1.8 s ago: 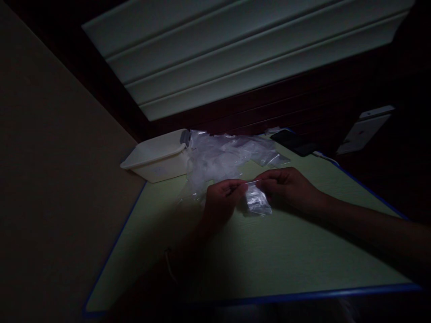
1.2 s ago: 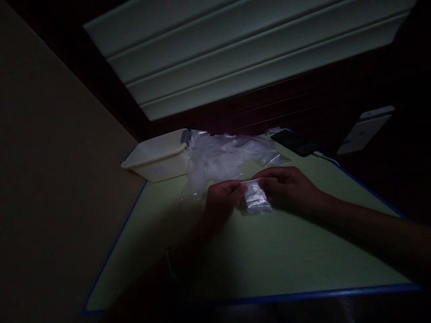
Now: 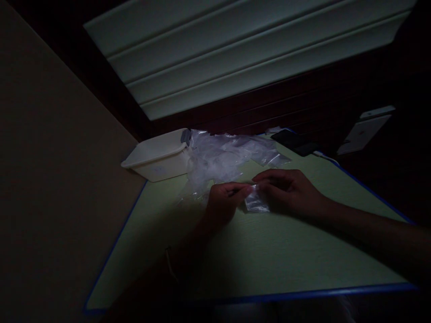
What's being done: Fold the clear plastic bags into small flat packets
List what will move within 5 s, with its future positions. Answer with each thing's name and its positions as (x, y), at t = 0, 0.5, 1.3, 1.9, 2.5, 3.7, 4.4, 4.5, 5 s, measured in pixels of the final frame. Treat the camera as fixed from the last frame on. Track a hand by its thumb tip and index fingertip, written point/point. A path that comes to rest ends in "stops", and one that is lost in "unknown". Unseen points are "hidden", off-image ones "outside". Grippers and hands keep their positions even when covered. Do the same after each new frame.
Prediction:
left hand: (253, 188)/(252, 187) (250, 187)/(250, 188) (250, 187)/(248, 187) (245, 187)/(245, 180) (240, 188)/(245, 186) (250, 187)/(249, 186) (246, 186)/(246, 187) stops

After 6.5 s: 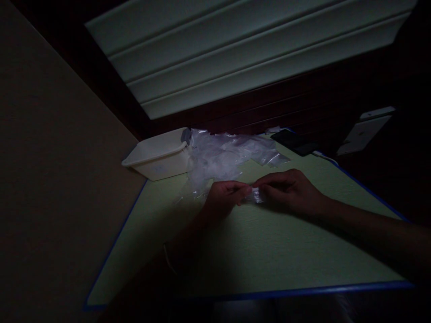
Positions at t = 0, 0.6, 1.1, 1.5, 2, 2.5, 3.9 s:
small clear plastic bag: (254, 195) (253, 194) (253, 192) (252, 190) (254, 188) (253, 189) (250, 185)

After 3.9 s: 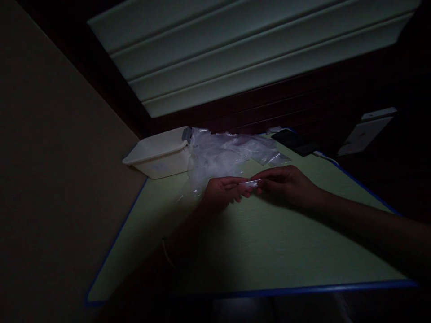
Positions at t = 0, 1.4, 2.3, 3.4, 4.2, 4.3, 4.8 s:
small clear plastic bag: (251, 184) (249, 184) (249, 182) (250, 182) (160, 134) (166, 143) (175, 155)
left hand: (248, 186)/(248, 182) (250, 191)/(249, 184) (250, 188)/(247, 181) (247, 183)/(247, 186) (157, 134)/(157, 137) (162, 140)/(162, 143) (174, 149)/(172, 152)
right hand: (258, 183)/(252, 183) (257, 184)/(254, 186) (256, 181)/(257, 188) (257, 180)/(256, 183) (254, 183)/(257, 197) (254, 185)/(258, 198) (252, 187)/(261, 201)

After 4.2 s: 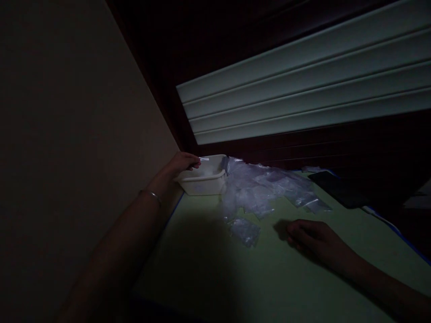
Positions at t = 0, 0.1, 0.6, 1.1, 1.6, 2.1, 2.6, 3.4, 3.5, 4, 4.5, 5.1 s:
small clear plastic bag: (203, 160) (205, 165) (208, 175) (211, 175) (212, 175) hidden hidden hidden hidden hidden hidden hidden
large clear plastic bag: hidden hidden hidden hidden hidden hidden hidden (234, 201) (234, 201) (239, 191) (260, 250) (277, 251)
left hand: (201, 160)/(201, 162) (203, 163)/(202, 166) (209, 170)/(206, 171) (213, 170)/(211, 170) (217, 168)/(215, 168) (215, 148)/(209, 154) (243, 204)/(239, 209) (219, 198)/(217, 205) (220, 198)/(220, 204) (221, 196)/(222, 202) (258, 232)/(257, 238) (268, 238)/(272, 225)
right hand: (287, 227)/(289, 241) (287, 228)/(290, 243) (285, 231)/(294, 248) (284, 232)/(296, 247) (284, 233)/(295, 249) (286, 233)/(297, 249) (286, 232)/(293, 248) (286, 235)/(295, 251) (287, 237)/(296, 252) (287, 237)/(294, 251) (286, 268)/(276, 222) (288, 224)/(284, 238)

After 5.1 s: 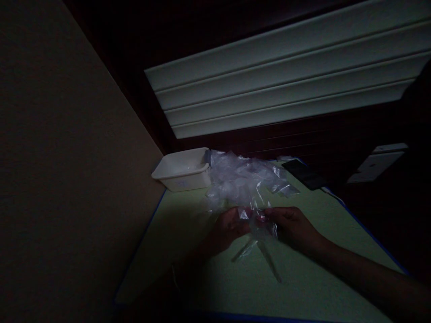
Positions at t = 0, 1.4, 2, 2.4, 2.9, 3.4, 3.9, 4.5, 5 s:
large clear plastic bag: (257, 235) (252, 282) (260, 199) (249, 228) (259, 243) (270, 252) (269, 249) (270, 248) (270, 244)
left hand: (250, 226)/(252, 213) (254, 265)/(253, 271) (213, 191)/(213, 188) (268, 255)/(266, 230) (274, 289)/(274, 256) (270, 285)/(269, 262) (269, 282)/(269, 262) (270, 274)/(270, 245) (268, 281)/(263, 226)
right hand: (266, 211)/(263, 223) (269, 245)/(248, 218) (275, 198)/(274, 198) (263, 224)/(263, 234) (271, 215)/(269, 196) (273, 221)/(264, 206) (276, 211)/(276, 214) (281, 208)/(270, 196) (284, 197)/(279, 182)

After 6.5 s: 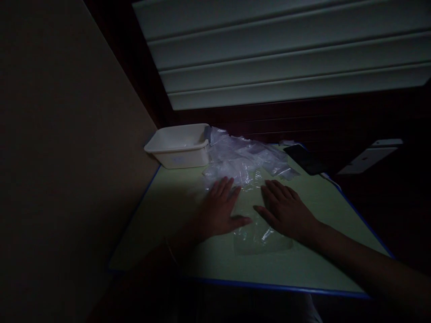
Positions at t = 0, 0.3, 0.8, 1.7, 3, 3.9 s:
left hand: (250, 224)/(241, 189) (230, 198)/(224, 184) (234, 195)/(232, 191) (232, 191)/(232, 183) (231, 186)/(228, 188) (223, 180)/(223, 173)

